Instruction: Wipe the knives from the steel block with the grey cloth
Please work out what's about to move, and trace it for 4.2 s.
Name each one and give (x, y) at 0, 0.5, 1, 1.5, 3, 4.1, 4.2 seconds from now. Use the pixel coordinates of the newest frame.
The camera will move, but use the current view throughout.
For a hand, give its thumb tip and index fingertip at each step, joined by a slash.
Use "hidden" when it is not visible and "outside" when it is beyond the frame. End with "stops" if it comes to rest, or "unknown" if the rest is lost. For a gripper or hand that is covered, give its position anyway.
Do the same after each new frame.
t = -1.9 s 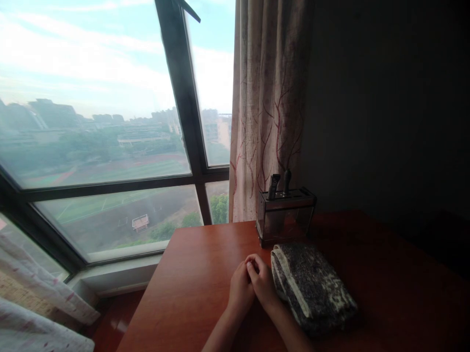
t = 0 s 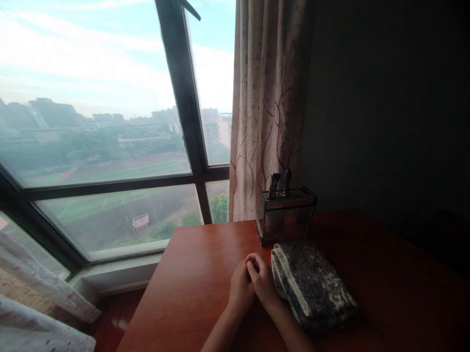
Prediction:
folded grey patterned cloth: (311, 283) (311, 283) (311, 283) (311, 283) (291, 288) (180, 307) (170, 305)
left hand: (255, 271)/(258, 263) (254, 271)/(258, 263) (255, 271)/(258, 261) (254, 270)/(258, 262) (256, 276)/(260, 268) (199, 294)/(208, 271) (189, 291)/(200, 269)
right hand: (249, 262)/(246, 262) (249, 262)/(246, 263) (249, 262)/(246, 262) (249, 262)/(246, 262) (303, 270)/(295, 259) (264, 254)/(259, 248) (302, 230)/(300, 224)

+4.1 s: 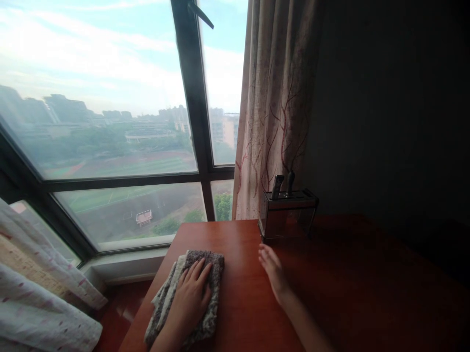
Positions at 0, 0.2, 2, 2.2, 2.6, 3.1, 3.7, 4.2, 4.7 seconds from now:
folded grey patterned cloth: (187, 294) (177, 292) (183, 292) (183, 292) (183, 292) (185, 288) (188, 282) stops
steel knife block with knives: (289, 215) (289, 215) (208, 219) (203, 218) stops
left hand: (203, 285)/(212, 265) (194, 281)/(204, 262) (194, 215)/(182, 201) unknown
right hand: (265, 250)/(261, 245) (303, 230)/(301, 225) (230, 223)/(232, 200) (224, 223)/(227, 201) (236, 235)/(238, 217) (251, 260)/(252, 249) (256, 258)/(252, 271) (252, 261)/(252, 277) (253, 261)/(253, 277)

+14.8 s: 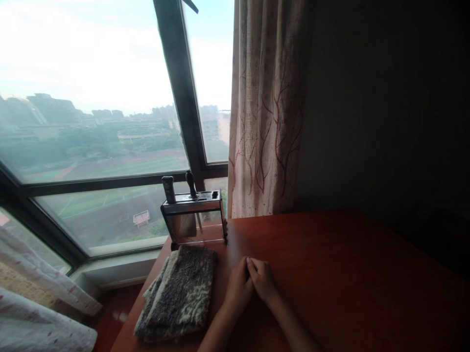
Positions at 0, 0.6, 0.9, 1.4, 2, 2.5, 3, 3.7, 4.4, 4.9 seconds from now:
folded grey patterned cloth: (180, 291) (180, 291) (180, 291) (180, 291) (180, 291) (180, 291) (184, 292) (237, 299) stops
left hand: (253, 270)/(255, 271) (254, 270)/(255, 271) (255, 271)/(255, 272) (253, 271)/(255, 271) (253, 275)/(256, 268) (200, 272)/(199, 258) (178, 273)/(179, 261) (223, 284)/(220, 267) (181, 244)/(170, 235) (174, 221)/(164, 205)
right hand: (248, 258)/(246, 275) (247, 258)/(246, 276) (247, 258)/(246, 275) (248, 258)/(246, 275) (249, 263)/(247, 278) (254, 277)/(252, 294) (252, 278)/(252, 296) (260, 272)/(259, 257) (253, 246)/(254, 231) (212, 218)/(220, 198)

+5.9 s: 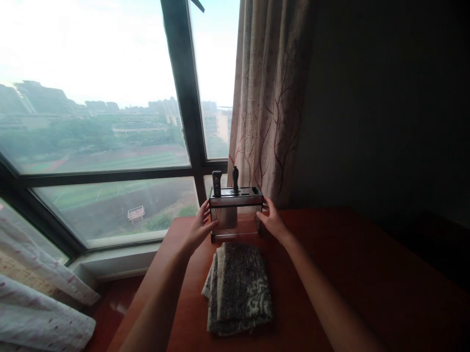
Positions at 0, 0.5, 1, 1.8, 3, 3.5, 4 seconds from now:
folded grey patterned cloth: (238, 286) (238, 286) (241, 289) (251, 288) (250, 290) (254, 289) (256, 271)
left hand: (218, 220)/(210, 200) (213, 242)/(212, 237) (220, 283)/(221, 267) (230, 315)/(242, 305) (226, 335)/(240, 335) (223, 347)/(240, 335) (226, 292)/(237, 288)
right hand: (258, 212)/(261, 196) (266, 241)/(267, 231) (262, 274)/(264, 259) (274, 273)/(274, 262) (266, 273)/(269, 262) (266, 280)/(255, 275) (271, 259)/(255, 265)

